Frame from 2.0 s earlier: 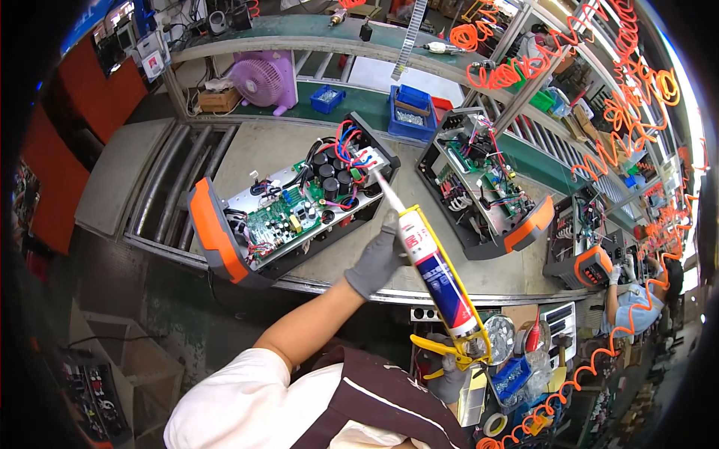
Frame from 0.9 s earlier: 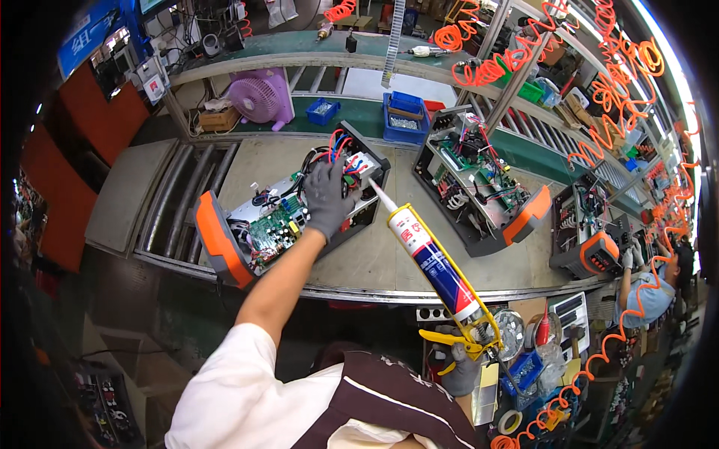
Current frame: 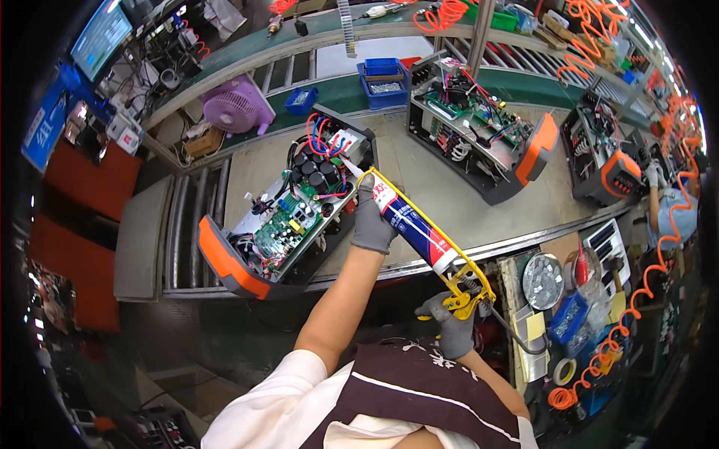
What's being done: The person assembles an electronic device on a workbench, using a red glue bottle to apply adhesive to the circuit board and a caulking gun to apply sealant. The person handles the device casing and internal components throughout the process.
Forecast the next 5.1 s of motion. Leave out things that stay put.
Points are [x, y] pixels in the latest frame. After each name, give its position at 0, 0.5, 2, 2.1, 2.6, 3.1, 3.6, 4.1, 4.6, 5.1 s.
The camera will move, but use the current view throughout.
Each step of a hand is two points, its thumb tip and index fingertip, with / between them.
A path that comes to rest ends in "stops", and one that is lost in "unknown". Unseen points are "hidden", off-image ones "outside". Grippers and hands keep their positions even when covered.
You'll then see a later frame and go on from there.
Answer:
yellow caulking gun with sealant tube: [420, 233] [424, 236] [434, 229] [439, 233] [412, 243] [401, 253] [399, 251] [364, 268] [358, 256] [359, 264]
left hand: [364, 173]/[383, 181] [365, 173]/[384, 180] [367, 176]/[393, 182] [369, 178]/[394, 183] [343, 183]/[374, 187] [336, 185]/[366, 191] [338, 181]/[366, 189] [335, 181]/[363, 198] [335, 175]/[359, 190] [334, 180]/[361, 199]
right hand: [430, 311]/[430, 303] [435, 303]/[437, 308] [460, 300]/[461, 303] [465, 303]/[465, 304] [439, 320]/[446, 318] [421, 337]/[435, 332] [407, 334]/[418, 333] [342, 349]/[354, 361] [337, 343]/[347, 354] [341, 348]/[350, 360]

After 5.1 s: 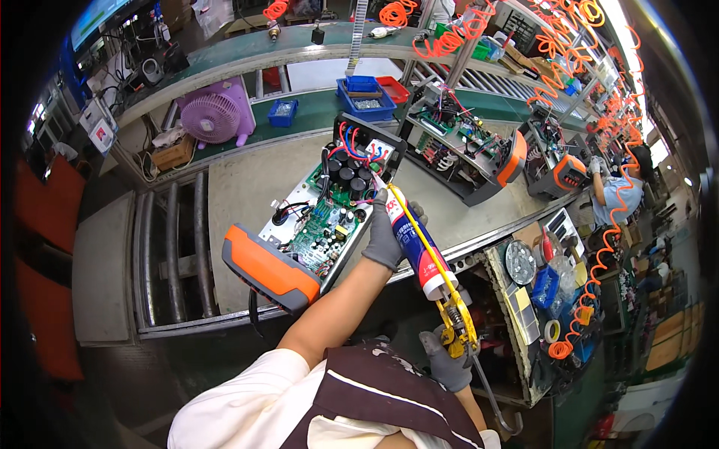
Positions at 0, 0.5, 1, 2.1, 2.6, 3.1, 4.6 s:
yellow caulking gun with sealant tube: [422, 256] [448, 268] [485, 251] [478, 190] [472, 168] [467, 206] [466, 232]
left hand: [376, 185]/[403, 202] [404, 196]/[426, 209] [438, 186]/[458, 197] [369, 164]/[360, 157] [263, 179]/[258, 189] [435, 185]/[427, 176] [426, 194]/[431, 199]
right hand: [422, 334]/[431, 343] [452, 339]/[454, 333] [522, 316]/[498, 304] [521, 242]/[494, 238] [512, 211]/[488, 209] [516, 231]/[495, 240] [493, 268]/[484, 275]

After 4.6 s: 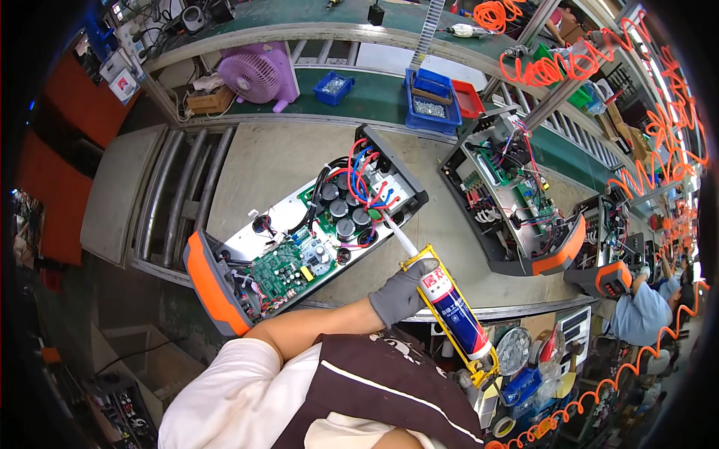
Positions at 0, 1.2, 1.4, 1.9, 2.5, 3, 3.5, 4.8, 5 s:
yellow caulking gun with sealant tube: [458, 319] [485, 330] [490, 314] [494, 303] [564, 108] [512, 49] [491, 41] [493, 29] [487, 29]
left hand: [432, 262]/[439, 266] [450, 285]/[464, 277] [445, 270]/[461, 259] [457, 275]/[465, 248] [200, 286]/[174, 267] [223, 272]/[188, 263] [218, 282]/[194, 277] [202, 295]/[185, 284] [202, 293]/[188, 281]
right hand: [467, 365]/[455, 364] [517, 385]/[512, 361] [537, 379]/[515, 355] [521, 350]/[505, 331] [566, 171]/[555, 174] [497, 75]/[500, 80] [449, 59]/[463, 65] [479, 36]/[471, 42] [474, 35]/[461, 44]

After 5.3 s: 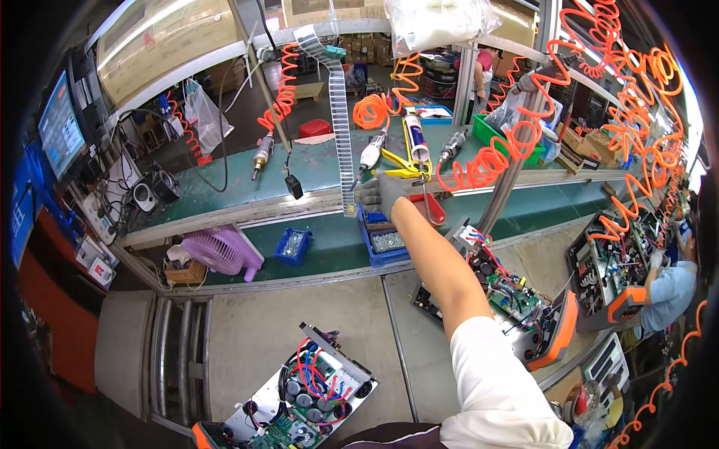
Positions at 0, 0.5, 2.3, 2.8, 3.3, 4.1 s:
open orange and gray electronic device: [288, 409] [289, 414] [346, 316] [361, 314] [383, 361] [419, 358]
right hand: [380, 170]/[365, 184] [451, 301]/[453, 297] [393, 315]/[402, 293] [396, 310]/[396, 299] [403, 316]/[407, 302] [410, 285]/[416, 258]

